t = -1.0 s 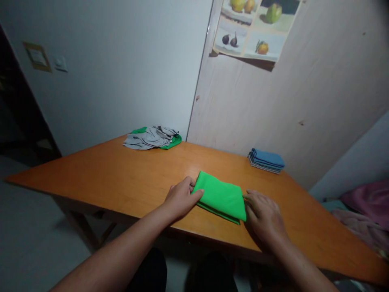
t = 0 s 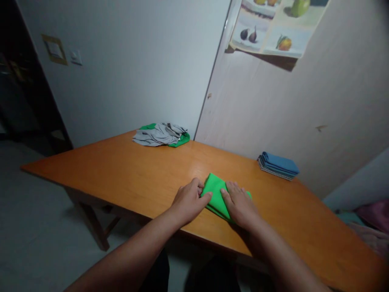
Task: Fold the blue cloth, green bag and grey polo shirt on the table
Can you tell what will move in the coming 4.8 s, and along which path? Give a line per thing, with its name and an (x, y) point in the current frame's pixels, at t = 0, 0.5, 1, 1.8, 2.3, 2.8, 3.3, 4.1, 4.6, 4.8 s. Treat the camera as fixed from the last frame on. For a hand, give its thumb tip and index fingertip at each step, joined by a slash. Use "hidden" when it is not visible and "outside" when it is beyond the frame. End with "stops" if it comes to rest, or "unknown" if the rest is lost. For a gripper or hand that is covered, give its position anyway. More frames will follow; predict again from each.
left hand: (210, 194)/(204, 191) (197, 188)/(199, 183) (209, 193)/(214, 188) (212, 183)/(213, 185) (208, 180)/(209, 177) (212, 188)/(205, 190) (214, 183)/(206, 187) (206, 188)/(205, 185) (207, 184)/(207, 179) (205, 181)/(204, 177)
right hand: (221, 192)/(223, 184) (221, 187)/(219, 182) (228, 185)/(224, 182) (223, 192)/(222, 183) (220, 199)/(220, 182) (220, 198)/(221, 182) (219, 198)/(218, 181) (217, 201)/(214, 184) (214, 204)/(211, 186) (213, 204)/(210, 186)

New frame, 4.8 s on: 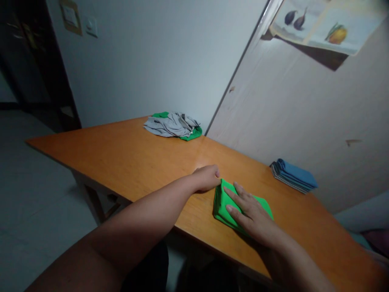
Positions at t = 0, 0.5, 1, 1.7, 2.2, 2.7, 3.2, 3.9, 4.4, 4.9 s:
left hand: (218, 183)/(218, 178) (243, 176)/(238, 179) (238, 199)/(229, 181) (236, 203)/(225, 178) (235, 205)/(225, 178) unknown
right hand: (228, 210)/(225, 189) (252, 198)/(245, 184) (303, 228)/(283, 221) (279, 220)/(277, 222) (267, 202)/(268, 209) (269, 205)/(269, 208) (261, 198)/(263, 189) (254, 197)/(249, 184) (250, 209)/(251, 194) (252, 206)/(251, 195)

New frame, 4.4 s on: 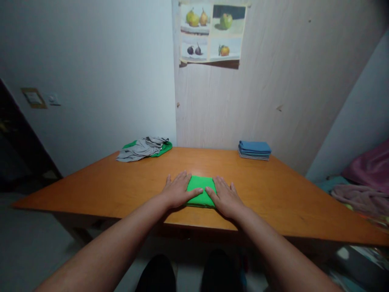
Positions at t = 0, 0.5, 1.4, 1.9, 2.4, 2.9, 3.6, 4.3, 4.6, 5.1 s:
left hand: (201, 191)/(192, 175) (202, 191)/(191, 175) (182, 188)/(186, 177) (196, 202)/(199, 188) (193, 199)/(199, 189) (194, 193)/(198, 191) (196, 212)/(200, 191) (199, 187)/(198, 179) stops
right hand: (207, 189)/(213, 179) (210, 187)/(216, 179) (218, 191)/(215, 179) (210, 199)/(206, 188) (217, 199)/(211, 190) (213, 191)/(210, 189) (232, 195)/(224, 183) (199, 183)/(203, 176) (200, 184)/(204, 177) (201, 188)/(205, 179)

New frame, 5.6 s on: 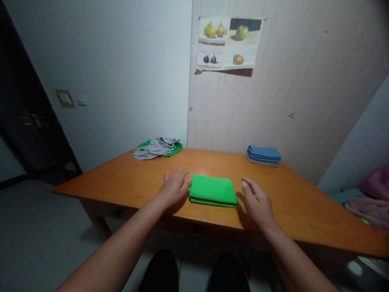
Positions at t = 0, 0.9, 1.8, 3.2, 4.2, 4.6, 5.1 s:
folded green bag: (213, 191) (215, 190) (234, 221) (230, 224) (225, 234) (230, 224) (282, 162)
left hand: (190, 180)/(190, 173) (206, 200)/(206, 197) (204, 211)/(206, 207) (205, 205)/(212, 205) (220, 203)/(222, 202) (218, 172)/(216, 176) (227, 176)/(225, 178)
right hand: (243, 184)/(240, 178) (231, 218)/(227, 221) (237, 228)/(236, 221) (241, 239)/(232, 224) (237, 255)/(225, 232) (249, 238)/(233, 217) (287, 167)/(289, 163)

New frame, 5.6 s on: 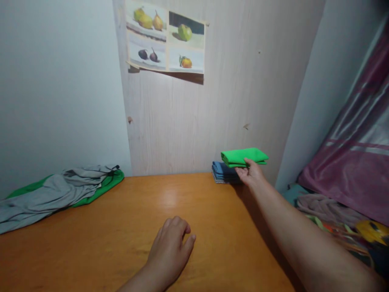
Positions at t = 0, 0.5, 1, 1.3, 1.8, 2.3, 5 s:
folded green bag: (244, 157) (230, 159) (230, 162) (230, 161) (230, 162) (230, 162) (225, 167)
right hand: (244, 161)/(243, 159) (232, 162)/(231, 161) (232, 163)/(231, 162) (231, 163)/(230, 162) (232, 164)/(231, 165) (232, 165)/(233, 166) (217, 154)/(220, 155)

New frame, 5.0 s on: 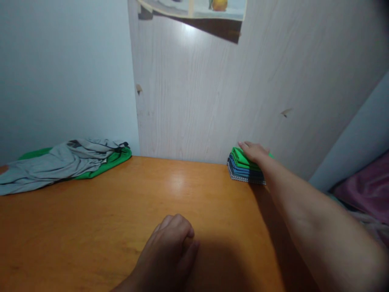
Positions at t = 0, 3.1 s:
right hand: (238, 144)/(242, 145) (197, 198)/(201, 211)

